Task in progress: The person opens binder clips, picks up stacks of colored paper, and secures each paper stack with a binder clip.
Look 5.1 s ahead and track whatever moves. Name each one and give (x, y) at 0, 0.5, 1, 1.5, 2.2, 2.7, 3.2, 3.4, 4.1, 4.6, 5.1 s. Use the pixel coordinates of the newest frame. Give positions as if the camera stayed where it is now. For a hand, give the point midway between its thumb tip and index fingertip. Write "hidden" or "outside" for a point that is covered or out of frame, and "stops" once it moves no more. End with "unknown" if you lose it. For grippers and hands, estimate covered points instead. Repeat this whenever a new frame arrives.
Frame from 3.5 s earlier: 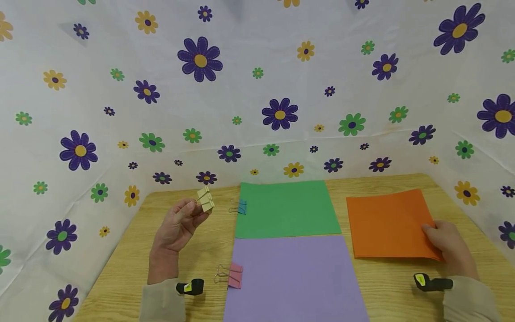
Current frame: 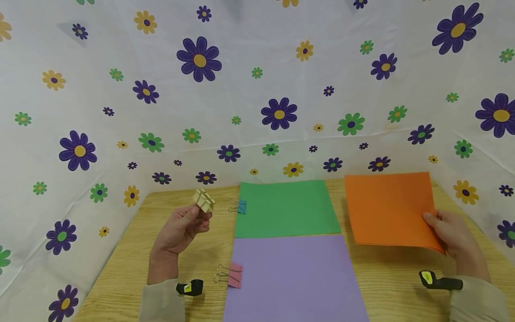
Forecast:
yellow binder clip: (204, 200) (198, 198) (198, 199) (200, 199) (200, 199) (201, 200) (204, 200) (206, 200) (217, 203) (229, 205) (238, 209)
orange paper stack: (392, 211) (389, 208) (388, 204) (383, 200) (373, 201) (369, 199) (369, 195) (368, 195) (368, 191) (367, 191) (363, 192)
left hand: (198, 206) (193, 203) (193, 202) (194, 203) (195, 204) (195, 203) (198, 203) (199, 204) (209, 208) (217, 211) (225, 216)
right hand: (405, 212) (401, 208) (400, 202) (398, 198) (388, 197) (386, 194) (386, 191) (385, 191) (386, 187) (385, 185) (380, 187)

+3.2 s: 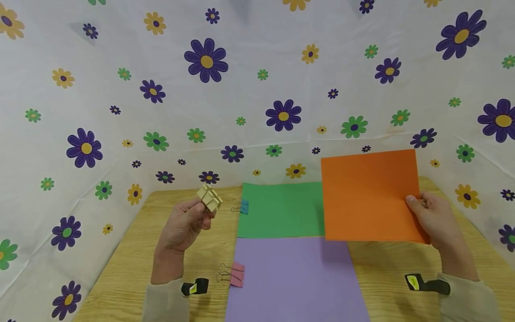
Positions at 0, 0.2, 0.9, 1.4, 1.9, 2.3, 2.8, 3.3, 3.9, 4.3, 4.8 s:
yellow binder clip: (209, 199) (211, 199) (222, 201) (233, 204) (242, 208) (246, 209) (249, 211) (253, 213) (260, 217) (264, 219) (267, 221)
orange paper stack: (372, 197) (371, 197) (371, 193) (370, 193) (366, 193) (358, 195) (353, 197) (347, 201) (338, 208) (330, 213) (324, 218)
left hand: (203, 202) (204, 203) (214, 207) (222, 210) (229, 215) (232, 216) (235, 218) (238, 220) (245, 221) (248, 223) (251, 225)
right hand: (388, 194) (387, 193) (389, 190) (388, 188) (383, 189) (376, 190) (372, 192) (367, 194) (356, 197) (349, 199) (342, 202)

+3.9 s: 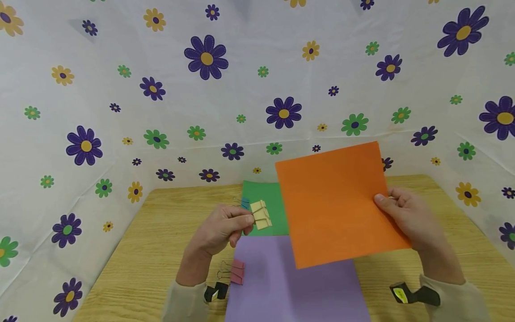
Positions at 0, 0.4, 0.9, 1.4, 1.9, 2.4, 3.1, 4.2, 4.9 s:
yellow binder clip: (261, 215) (264, 216) (267, 219) (268, 220) (268, 220) (267, 221) (269, 225) (297, 215) (343, 218)
orange paper stack: (338, 206) (330, 211) (324, 216) (319, 219) (317, 220) (316, 219) (316, 221) (346, 218) (393, 222)
left hand: (245, 219) (248, 221) (251, 222) (252, 223) (252, 224) (253, 224) (254, 225) (278, 213) (318, 217)
right hand: (357, 195) (349, 197) (342, 200) (337, 200) (335, 201) (335, 202) (335, 206) (362, 206) (399, 213)

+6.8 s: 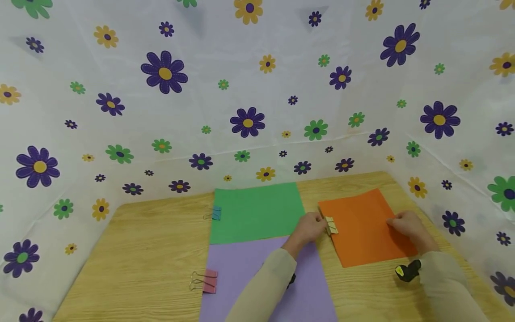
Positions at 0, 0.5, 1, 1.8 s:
left hand: (310, 220) (312, 220) (303, 216) (263, 208)

